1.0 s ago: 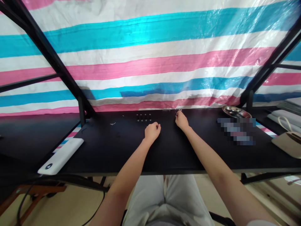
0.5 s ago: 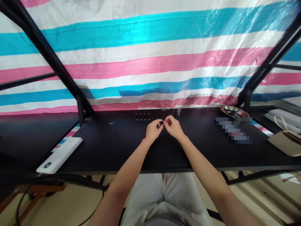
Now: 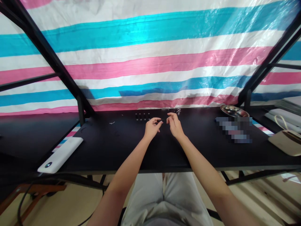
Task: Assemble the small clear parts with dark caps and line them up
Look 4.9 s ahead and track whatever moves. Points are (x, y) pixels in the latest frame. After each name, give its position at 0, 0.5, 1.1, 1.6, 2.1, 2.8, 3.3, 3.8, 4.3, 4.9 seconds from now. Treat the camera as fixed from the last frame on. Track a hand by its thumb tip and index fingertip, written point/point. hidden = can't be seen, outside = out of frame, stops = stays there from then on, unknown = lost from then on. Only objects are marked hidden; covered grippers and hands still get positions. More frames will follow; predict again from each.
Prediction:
small clear part: (166, 121) (166, 121) (165, 120) (165, 121) (165, 121) hidden hidden (164, 122) (163, 124) (159, 122)
small dark cap: (160, 121) (161, 121) (161, 121) (162, 121) (161, 122) (160, 123) (160, 123) (161, 122) (161, 124) (154, 119)
left hand: (162, 122)/(161, 120) (164, 123)/(163, 120) (165, 123)/(164, 121) (161, 120)/(161, 121) (164, 122)/(163, 123) (163, 122)/(163, 123) (163, 123)/(163, 124) (165, 124)/(162, 121) (167, 126)/(165, 125) (156, 123)/(156, 121)

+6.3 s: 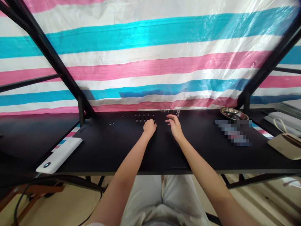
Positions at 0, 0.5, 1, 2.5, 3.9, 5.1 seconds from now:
small clear part: hidden hidden (179, 115) (167, 126) (169, 125) (167, 127)
small dark cap: hidden hidden (176, 115) (165, 126) (167, 125) (165, 126)
left hand: (156, 124)/(154, 124) (159, 127)/(159, 129) (163, 129)/(163, 131) (165, 129)/(166, 123) (166, 128)/(166, 125) (164, 127)/(164, 125)
right hand: (170, 120)/(168, 116) (173, 119)/(175, 116) (176, 116)/(184, 112) (166, 128)/(163, 126) (169, 128)/(165, 122) (167, 129)/(166, 128)

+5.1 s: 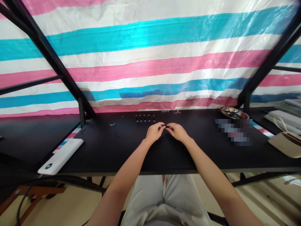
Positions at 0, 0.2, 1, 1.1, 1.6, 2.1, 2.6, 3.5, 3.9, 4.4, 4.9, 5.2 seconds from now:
small clear part: (167, 127) (168, 126) (162, 123) (161, 122) (158, 121) stops
small dark cap: (165, 126) (167, 125) (160, 118) stops
left hand: (164, 127)/(165, 125) (164, 126)/(164, 125) (160, 125)/(161, 127) (161, 125)/(161, 127) (160, 125)/(161, 127) (160, 126)/(161, 129) (162, 130)/(162, 132) (162, 130)/(163, 132) (162, 130)/(163, 132) (160, 127)/(160, 130) stops
right hand: (167, 129)/(166, 128) (167, 127)/(168, 128) (158, 120)/(159, 121) (158, 121)/(159, 121) (160, 122)/(160, 119) (174, 124)/(172, 123) (171, 126)/(169, 125) (171, 126)/(170, 125) (170, 126)/(169, 125) (161, 123)/(162, 121) (159, 121)/(159, 120) (158, 121)/(159, 120)

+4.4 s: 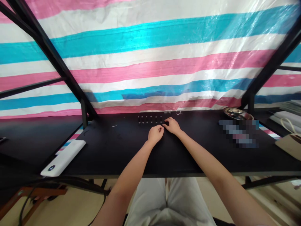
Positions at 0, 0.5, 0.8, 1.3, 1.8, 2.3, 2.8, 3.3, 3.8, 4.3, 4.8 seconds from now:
small clear part: (161, 122) (161, 122) (161, 122) (163, 122) (168, 123) (168, 123) (170, 122) (168, 121) (168, 124) (166, 122) (169, 125)
small dark cap: (161, 118) (161, 118) (161, 118) (160, 124) (164, 123) (165, 122) (163, 122) (164, 125) (164, 124) (164, 125) (166, 128)
left hand: (163, 128)/(163, 131) (161, 128)/(163, 130) (162, 128)/(163, 131) (163, 126)/(161, 123) (164, 123)/(164, 123) (164, 123)/(164, 122) (162, 122)/(161, 122) (166, 125)/(165, 125) (166, 125)/(165, 124) (167, 126)/(166, 125) (166, 124)/(167, 127)
right hand: (164, 124)/(164, 122) (162, 122)/(162, 121) (161, 122)/(161, 121) (164, 127)/(164, 126) (171, 125)/(169, 122) (170, 123)/(170, 122) (174, 121)/(174, 121) (173, 122)/(172, 121) (168, 127)/(167, 126) (167, 129)/(166, 128) (166, 132)/(169, 133)

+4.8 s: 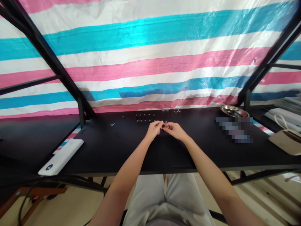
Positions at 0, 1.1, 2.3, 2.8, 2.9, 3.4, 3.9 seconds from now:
small clear part: (166, 122) (176, 110) stops
small dark cap: (163, 126) (175, 112) stops
left hand: (163, 122)/(165, 125) (165, 127)/(165, 130) (165, 128)/(166, 131) (165, 128)/(166, 131) (165, 128)/(166, 131) (162, 126)/(163, 128) (155, 121)/(152, 114)
right hand: (164, 129)/(166, 131) (177, 112)/(179, 114) (177, 115)/(177, 115) (177, 116)/(178, 116) (178, 117)/(178, 116) (171, 130)/(175, 130) (169, 131)/(169, 130)

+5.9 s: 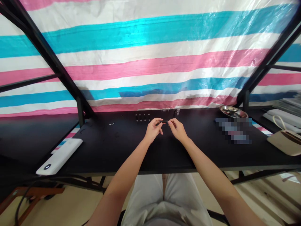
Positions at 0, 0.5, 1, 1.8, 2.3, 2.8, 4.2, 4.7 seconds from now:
small dark cap: (161, 121) (162, 121) (162, 121) (162, 121) (160, 120) (161, 122) (175, 116) (174, 113)
left hand: (163, 123)/(162, 120) (162, 122)/(162, 120) (161, 122)/(161, 120) (161, 122)/(160, 121) (160, 121)/(158, 121) (160, 122)/(159, 121) (162, 127)/(162, 127) (162, 130)/(164, 130)
right hand: (169, 122)/(168, 124) (169, 123)/(169, 125) (168, 123)/(169, 126) (171, 124)/(169, 124) (171, 123)/(169, 122) (168, 127)/(167, 127) (173, 118)/(173, 119) (175, 115)/(175, 116)

